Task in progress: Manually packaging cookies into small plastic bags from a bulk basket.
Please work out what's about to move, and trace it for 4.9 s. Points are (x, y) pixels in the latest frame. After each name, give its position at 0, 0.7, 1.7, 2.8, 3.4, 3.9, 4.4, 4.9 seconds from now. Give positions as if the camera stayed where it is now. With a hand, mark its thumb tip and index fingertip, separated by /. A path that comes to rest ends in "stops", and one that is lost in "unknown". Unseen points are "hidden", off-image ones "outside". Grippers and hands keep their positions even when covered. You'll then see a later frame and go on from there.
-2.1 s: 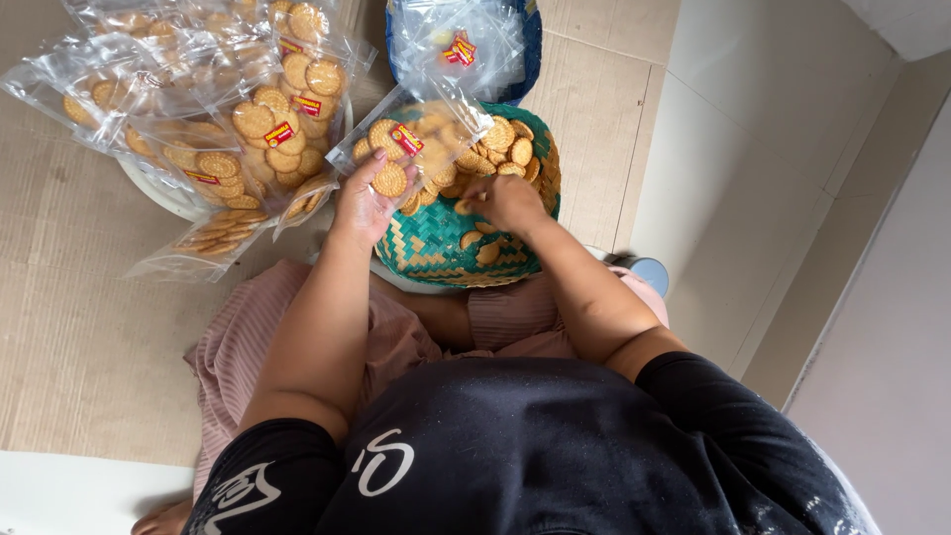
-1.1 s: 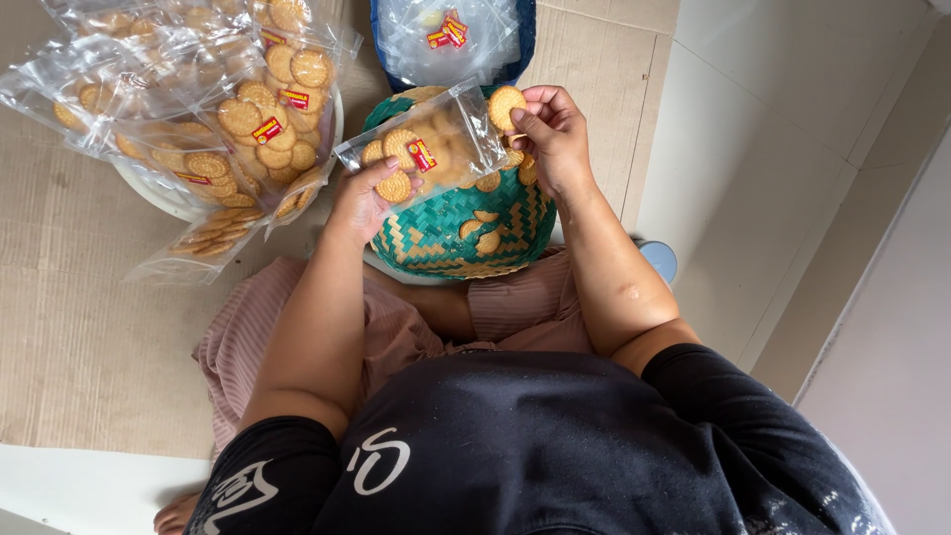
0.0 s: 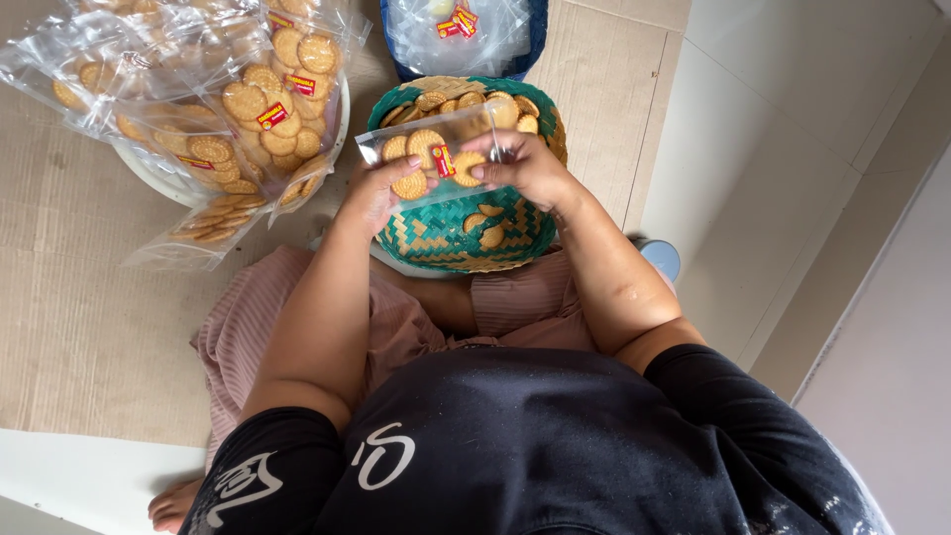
clear zip bag of cookies with red label: (432, 158) (440, 161) (447, 161) (445, 162) (426, 118) (450, 117) (443, 131) (431, 156)
round golden cookie: (470, 168) (450, 175) (442, 179) (439, 179) (423, 143) (445, 141) (440, 153) (426, 184)
left hand: (416, 164)/(406, 150) (425, 165)/(417, 145) (429, 171)/(423, 150) (431, 171)/(422, 150) (402, 137)/(408, 133) (426, 134)/(429, 127) (426, 146)/(417, 132) (411, 175)/(402, 157)
right hand: (474, 173)/(465, 144) (472, 177)/(466, 156) (484, 185)/(460, 150) (484, 187)/(458, 152) (490, 174)/(484, 170) (460, 194)/(450, 167) (530, 145)/(548, 127) (538, 126)/(536, 110)

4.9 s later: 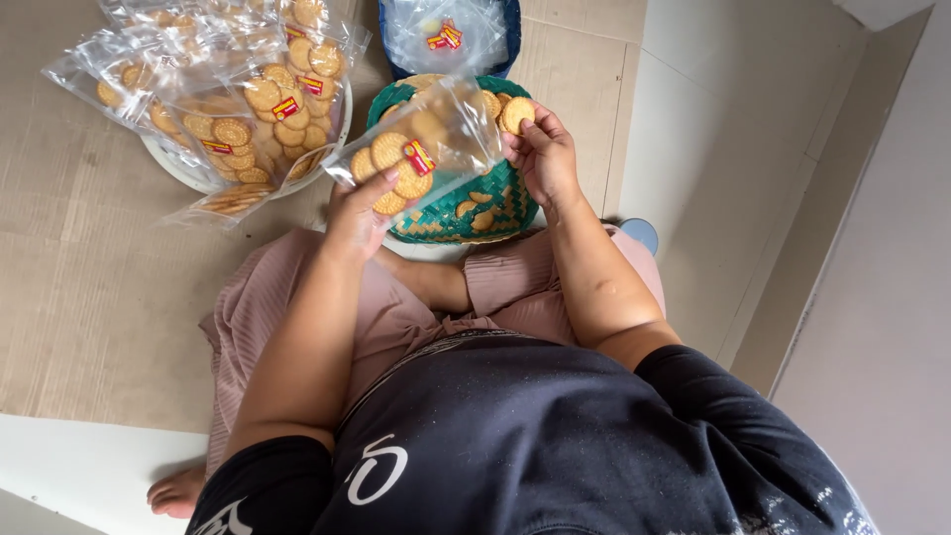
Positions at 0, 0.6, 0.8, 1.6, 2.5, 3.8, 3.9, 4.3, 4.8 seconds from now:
clear zip bag of cookies with red label: (418, 152) (409, 166) (411, 165) (410, 174) (411, 179) (424, 179) (432, 183) (434, 231) (391, 165)
round golden cookie: (413, 180) (404, 187) (404, 186) (401, 194) (402, 197) hidden hidden hidden hidden
round golden cookie: (517, 114) (495, 127) (489, 129) (464, 175) (460, 181) (429, 164) (433, 167) (432, 214) hidden
left hand: (397, 171)/(388, 152) (393, 176)/(382, 163) (394, 177)/(383, 163) (390, 185)/(381, 169) (391, 188)/(382, 171) (404, 188)/(402, 179) (360, 159)/(398, 165) (433, 233)/(438, 217) (389, 175)/(384, 158)
right hand: (527, 121)/(524, 104) (504, 125)/(511, 109) (496, 129)/(506, 112) (483, 167)/(477, 151) (482, 181)/(469, 169) (453, 184)/(450, 167) (464, 181)/(456, 167) (461, 218)/(447, 209) (467, 167)/(466, 160)

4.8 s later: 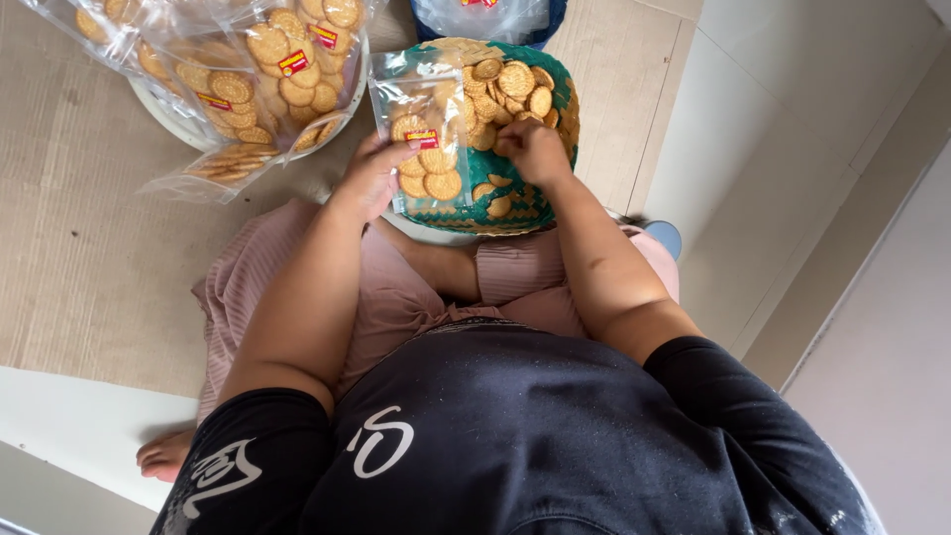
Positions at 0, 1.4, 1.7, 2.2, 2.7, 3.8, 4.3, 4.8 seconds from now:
clear zip bag of cookies with red label: (422, 137) (428, 134) (427, 134) (440, 144) (459, 168) (458, 179) stops
round golden cookie: hidden hidden hidden (530, 96) (510, 108) (482, 177) stops
left hand: (419, 147)/(416, 128) (437, 151)/(423, 130) (433, 149)/(420, 128) (436, 168)/(437, 138) (449, 193)/(460, 160) (456, 196)/(455, 159) (458, 202)/(462, 155) (461, 199)/(464, 155)
right hand: (499, 146)/(498, 139) (477, 162)/(477, 151) (484, 161)/(483, 152) (544, 109)/(548, 88) (519, 116)/(528, 94) (486, 185)/(471, 177) (486, 185)/(473, 161) (485, 179)/(486, 161)

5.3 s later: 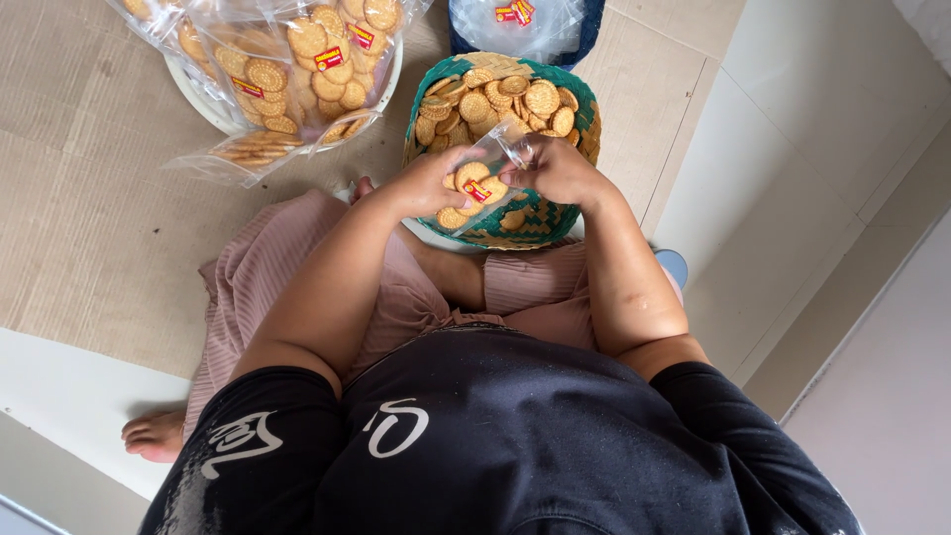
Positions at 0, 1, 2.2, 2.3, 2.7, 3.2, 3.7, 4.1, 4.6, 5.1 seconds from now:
clear zip bag of cookies with red label: (478, 183) (480, 173) (455, 144) (456, 147) (460, 152) (460, 153) (458, 155) (456, 158) stops
left hand: (470, 209)/(485, 155) (473, 188)/(480, 164) (452, 133)/(455, 132) (447, 129)/(452, 139) (472, 159)/(466, 140) (465, 164)/(461, 140) (462, 159)/(458, 143) stops
right hand: (504, 182)/(502, 176) (512, 208)/(506, 181) (527, 157)/(538, 108) (531, 157)/(540, 110) (530, 154)/(533, 137) (544, 127)/(543, 107) (550, 127)/(558, 112) (555, 119)/(558, 106) stops

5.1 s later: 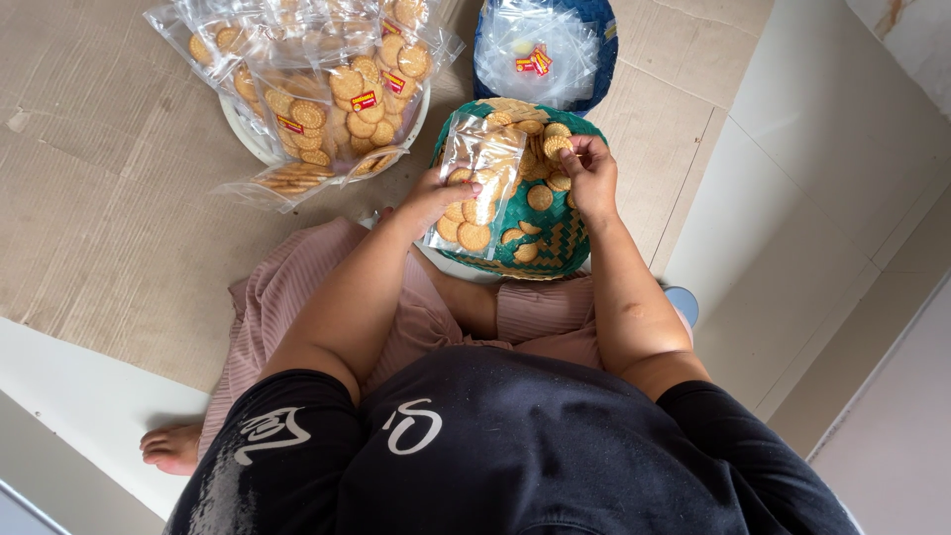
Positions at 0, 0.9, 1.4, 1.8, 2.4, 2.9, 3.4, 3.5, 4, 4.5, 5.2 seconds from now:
clear zip bag of cookies with red label: (474, 189) (483, 196) (486, 214) (494, 219) (489, 228) (493, 223) (490, 217) (485, 216) (473, 198) (475, 209) (476, 219)
round golden cookie: (557, 149) (560, 134) (538, 154) (526, 179) (506, 198) (504, 195) (493, 196) (489, 193) (481, 188) (472, 183) (481, 199)
round golden cookie: hidden hidden hidden hidden hidden hidden hidden hidden hidden (546, 175) (517, 182)
left hand: (479, 192)/(473, 168) (488, 205)/(488, 179) (494, 228)/(503, 197) (500, 234)/(510, 207) (501, 238)/(501, 216) (506, 217)/(503, 210) (505, 212)/(505, 202) (498, 205)/(504, 190) (472, 168)/(474, 168) (488, 202)/(489, 183) (492, 217)/(493, 203)
right hand: (564, 150)/(569, 143) (568, 138)/(572, 122) (541, 149)/(550, 135) (532, 176)/(538, 158) (514, 210)/(523, 186) (503, 204)/(519, 182) (515, 188)/(513, 173) (525, 182)/(519, 156) (518, 199)/(543, 171) (550, 170)/(554, 162) (530, 176)/(526, 168)

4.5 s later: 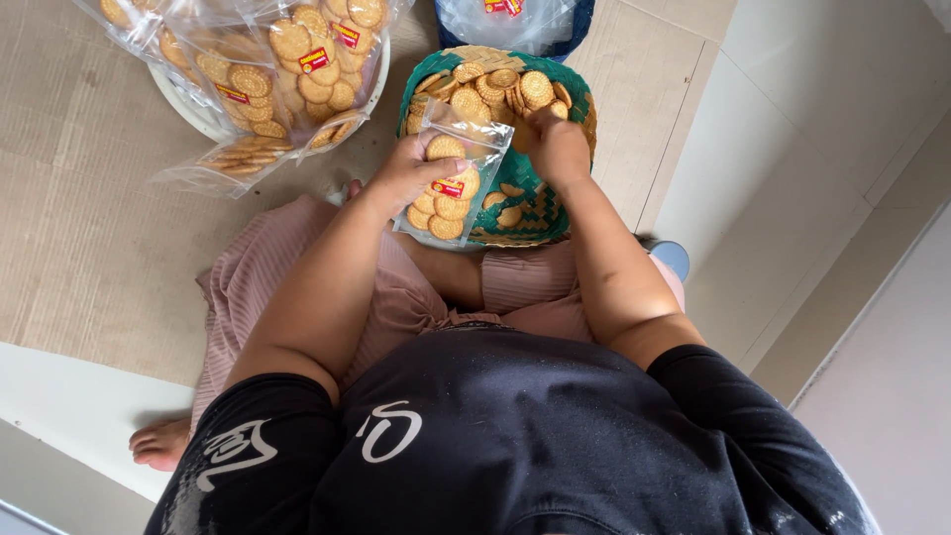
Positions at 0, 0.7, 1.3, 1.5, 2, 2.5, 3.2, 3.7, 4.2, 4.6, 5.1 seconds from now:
clear zip bag of cookies with red label: (450, 178) (453, 189) (453, 195) (453, 192) (456, 195) (481, 180) (512, 133) (512, 154) (515, 201) (497, 211) (492, 192)
round golden cookie: (444, 150) (456, 167) hidden hidden hidden hidden hidden hidden hidden hidden hidden
round golden cookie: (526, 137) (493, 145) (489, 181) (486, 174) (484, 181) (505, 174) (540, 145) (537, 158) (538, 194) (521, 197) (506, 172)
left hand: (464, 169)/(463, 148) (470, 186)/(470, 170) (476, 194)/(478, 167) (472, 189)/(476, 151) (474, 199)/(478, 146) (485, 197)/(486, 158) (607, 325)/(624, 284) (519, 332)/(509, 331) (536, 180)/(507, 77) (519, 194)/(520, 146) (502, 159)/(499, 146)
right hand: (529, 130)/(533, 122) (505, 138)/(501, 130) (492, 180)/(478, 167) (488, 177)/(481, 150) (486, 185)/(491, 168) (514, 167)/(521, 156) (564, 136)/(562, 144) (552, 147)/(554, 152) (546, 177)/(550, 177) (519, 186)/(519, 173) (506, 156)/(512, 149)

